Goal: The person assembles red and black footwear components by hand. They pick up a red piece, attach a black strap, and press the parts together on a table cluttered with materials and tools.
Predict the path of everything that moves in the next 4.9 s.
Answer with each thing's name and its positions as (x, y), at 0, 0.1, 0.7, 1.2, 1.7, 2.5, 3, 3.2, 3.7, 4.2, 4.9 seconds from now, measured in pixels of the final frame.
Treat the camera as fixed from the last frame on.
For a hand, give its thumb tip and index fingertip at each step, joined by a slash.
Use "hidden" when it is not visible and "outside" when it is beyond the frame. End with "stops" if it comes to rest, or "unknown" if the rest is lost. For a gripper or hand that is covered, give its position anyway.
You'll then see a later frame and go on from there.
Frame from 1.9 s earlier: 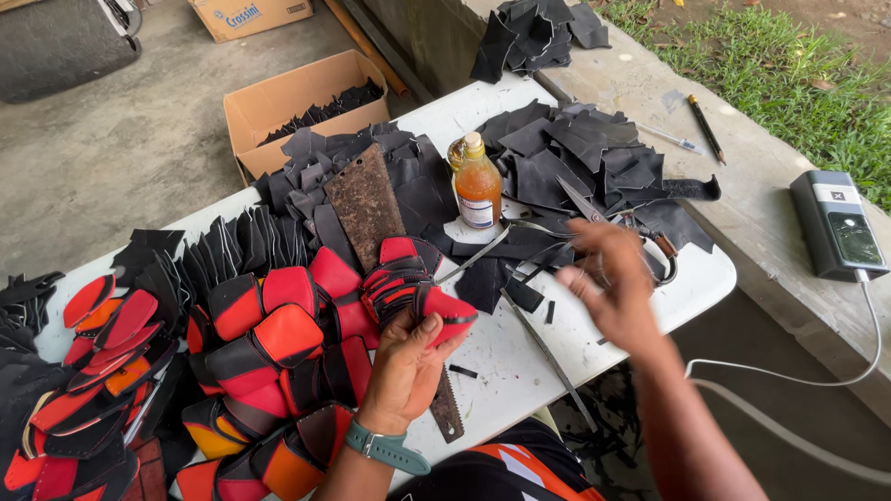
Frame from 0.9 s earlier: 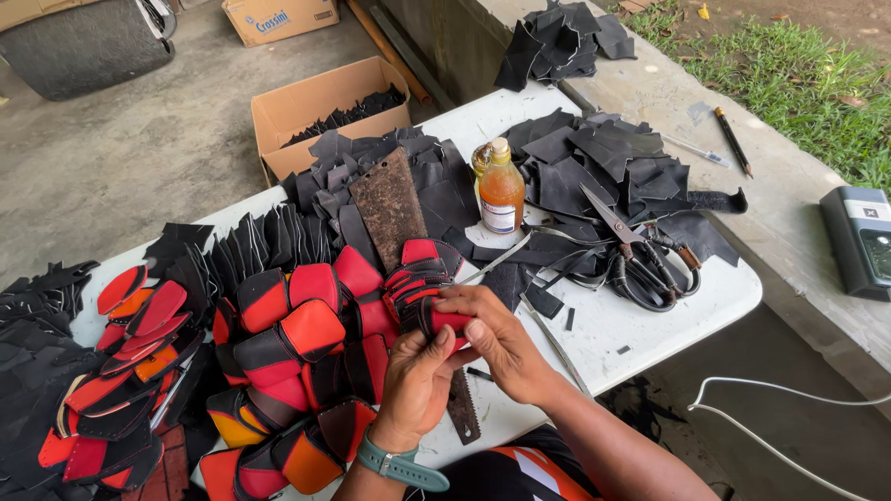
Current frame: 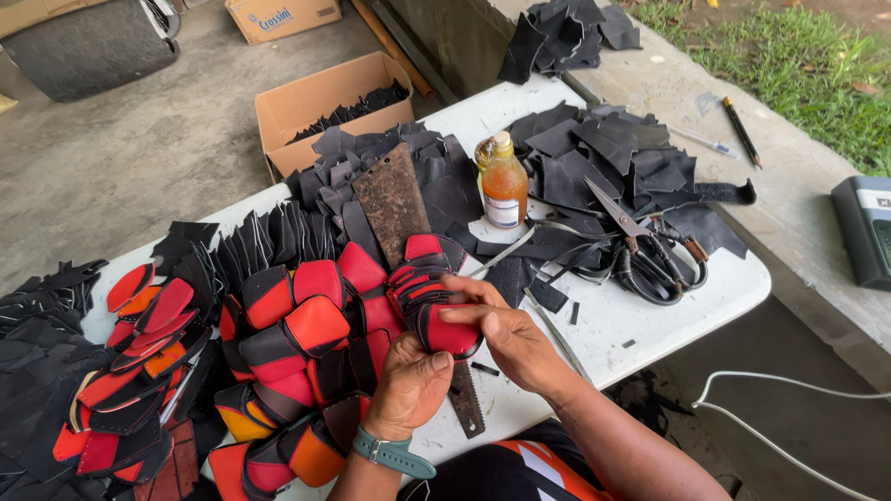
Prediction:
red and black stitched leather piece: (448, 330) (449, 332) (454, 335) (453, 328) (447, 323) (423, 346) (427, 351) (422, 352) (421, 342) (428, 336) (435, 329)
left hand: (442, 354)/(449, 331) (447, 355)/(453, 332) (455, 349)/(467, 326) (461, 329)/(475, 319) (462, 336)/(469, 319) (420, 380)/(429, 323) (427, 383)/(437, 321) (409, 375)/(432, 317) (420, 363)/(437, 320) (434, 366)/(440, 340) (437, 352)/(442, 330)
right hand: (491, 321)/(444, 323) (485, 320)/(441, 316) (487, 320)/(442, 326) (477, 298)/(454, 299) (475, 315)/(443, 313) (482, 313)/(430, 304) (462, 321)/(431, 320) (467, 317)/(425, 324) (461, 316)/(428, 312) (461, 309)/(431, 303) (466, 309)/(431, 307)

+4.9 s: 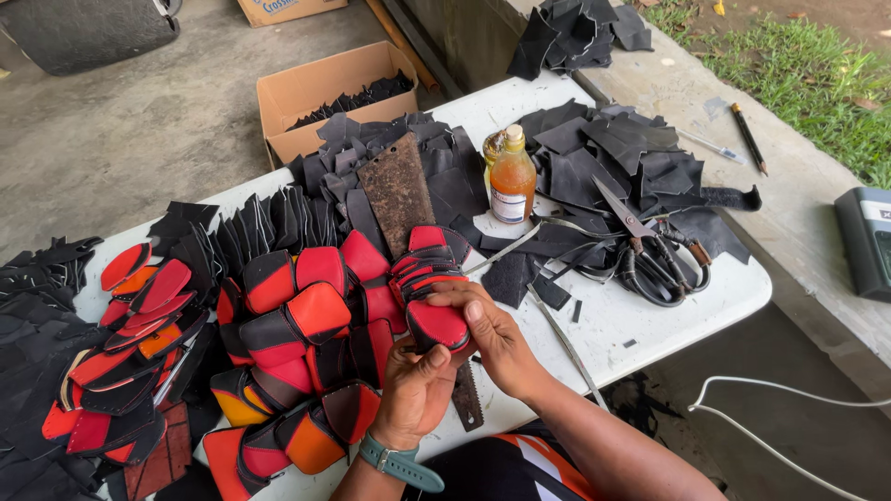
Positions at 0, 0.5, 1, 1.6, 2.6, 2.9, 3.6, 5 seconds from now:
red and black stitched leather piece: (437, 324) (435, 316) (433, 313) (443, 305) (446, 334) (433, 344) (444, 330) (443, 339)
left hand: (438, 348)/(444, 326) (444, 338)/(450, 316) (450, 331)/(454, 320) (401, 327)/(461, 303) (428, 346)/(442, 323) (386, 340)/(418, 314) (425, 351)/(439, 338) (456, 370)/(440, 362)
right hand: (470, 305)/(434, 302) (472, 303)/(442, 295) (460, 313)/(436, 291) (439, 318)/(453, 271) (435, 385)/(445, 290) (437, 387)/(435, 320) (447, 368)/(443, 298) (457, 369)/(443, 305)

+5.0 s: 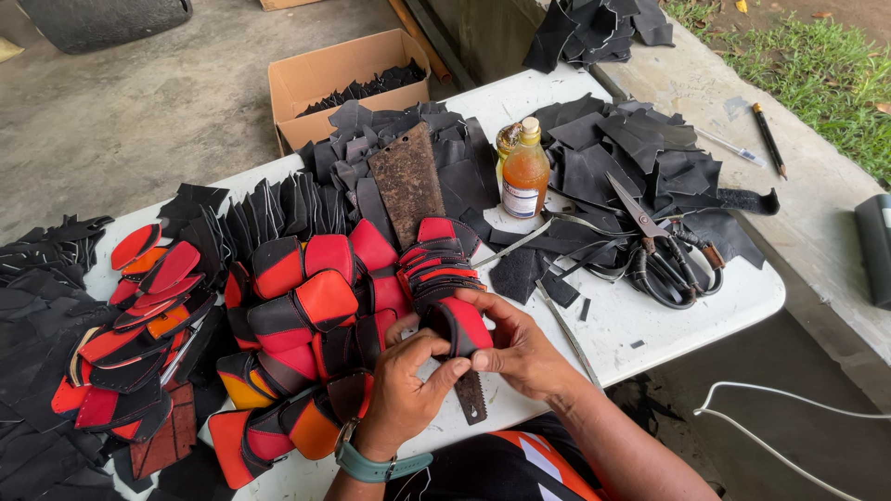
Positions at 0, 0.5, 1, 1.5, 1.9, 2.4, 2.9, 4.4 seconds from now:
red and black stitched leather piece: (458, 328) (469, 351) (492, 344) (465, 343) (342, 247) (328, 233) (311, 217) (311, 217)
red and black stitched leather piece: (444, 230) (444, 230) (444, 230) (444, 230) (444, 230) (444, 230) (442, 228) (436, 292)
left hand: (470, 360)/(454, 351) (488, 360)/(468, 320) (517, 355)/(493, 326) (489, 364)/(478, 345) (368, 283)/(367, 277) (336, 215)/(342, 214) (380, 230)/(348, 188) (432, 310)/(406, 253)
right hand: (471, 359)/(457, 295) (484, 359)/(477, 343) (505, 332)/(505, 335) (479, 391)/(472, 331) (471, 332)/(470, 289) (450, 268)/(446, 237) (452, 231)/(451, 193) (476, 316)/(469, 303)

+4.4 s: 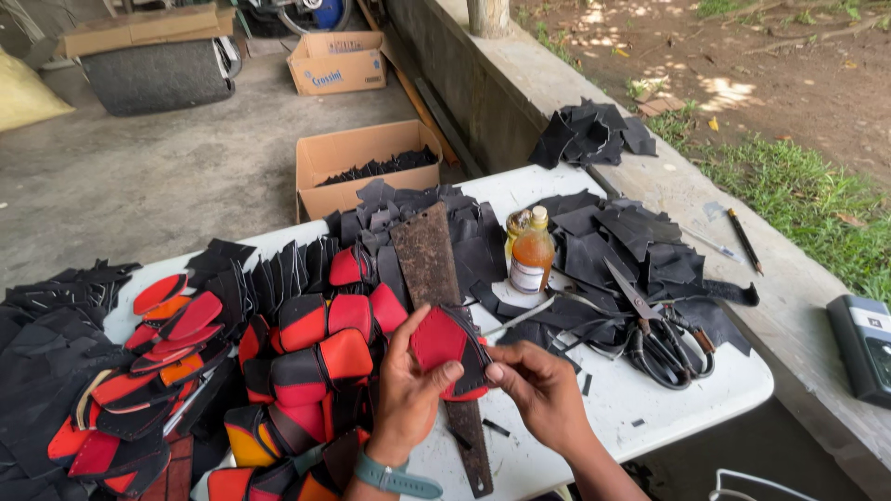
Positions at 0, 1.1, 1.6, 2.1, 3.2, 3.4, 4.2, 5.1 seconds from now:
red and black stitched leather piece: (448, 348) (430, 374) (479, 416) (487, 383) (477, 419) (472, 385) (462, 375) (468, 367)
left hand: (454, 362)/(431, 308) (422, 382)/(392, 340) (478, 440)/(454, 363) (482, 433)/(438, 345) (464, 457)/(467, 381) (456, 422)/(457, 356) (464, 401)/(466, 332) (471, 394)/(469, 332)
right hand: (492, 371)/(485, 358) (469, 423)/(468, 404) (497, 408)/(492, 395) (516, 412)/(520, 359) (511, 467)/(498, 399) (506, 387)/(498, 372) (485, 393)/(486, 361) (482, 388)/(493, 353)

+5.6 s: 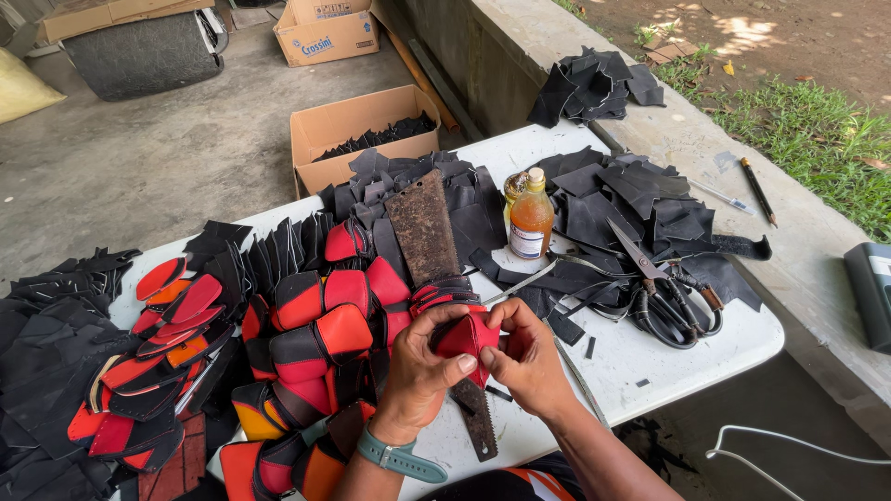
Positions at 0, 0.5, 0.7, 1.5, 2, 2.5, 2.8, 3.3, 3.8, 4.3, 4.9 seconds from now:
red and black stitched leather piece: (468, 344) (473, 349) (474, 350) (461, 368) (456, 367) (456, 370) (449, 385) (459, 368) (470, 362) (478, 377) (483, 378)
left hand: (469, 358)/(466, 310) (476, 361)/(473, 320) (472, 364)/(472, 320) (453, 386)/(459, 328) (446, 385)/(453, 327) (432, 399)/(438, 342) (425, 387)/(430, 353) (455, 391)/(442, 332) (473, 392)/(445, 334) (481, 418)/(463, 350) (475, 375)/(472, 349)
right hand: (483, 352)/(493, 326) (488, 353)/(498, 334) (497, 352)/(498, 335) (477, 388)/(479, 355) (473, 391)/(479, 379) (467, 398)/(487, 356) (465, 403)/(478, 353) (483, 377)/(492, 340) (480, 381)/(481, 372) (495, 363)/(487, 336) (492, 371)/(492, 377)

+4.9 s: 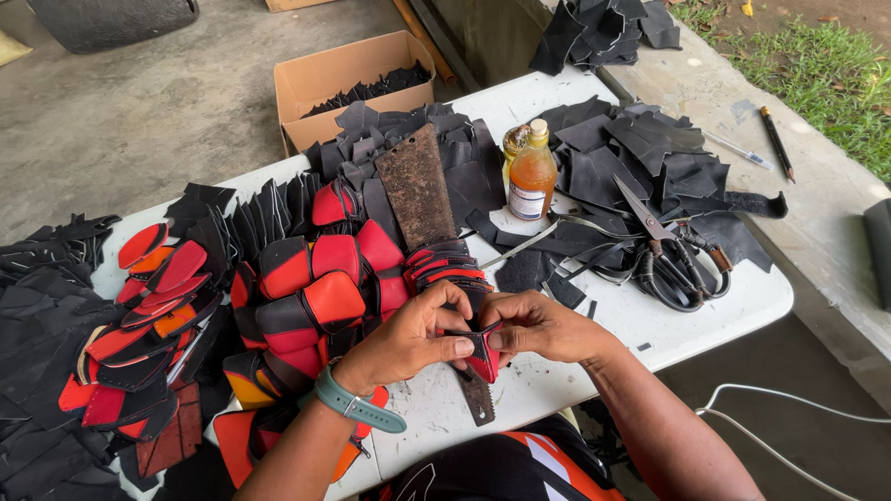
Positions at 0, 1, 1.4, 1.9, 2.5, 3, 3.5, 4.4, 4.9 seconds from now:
red and black stitched leather piece: (480, 348) (473, 337) (472, 328) (465, 320) (466, 315) (469, 324) (468, 326) (471, 300) (477, 314)
left hand: (471, 345)/(468, 318) (470, 358)/(465, 303) (469, 340)/(461, 295) (455, 326)/(449, 299) (472, 341)/(461, 314) (474, 352)/(462, 313) (469, 349)/(461, 301) (466, 319)/(457, 270) (482, 312)/(476, 288)
right hand: (489, 341)/(489, 346) (487, 356)/(475, 303) (476, 343)/(471, 297) (481, 330)/(474, 285) (481, 344)/(470, 286) (482, 350)/(474, 291) (490, 354)/(479, 306) (476, 342)/(475, 275) (480, 329)/(478, 278)

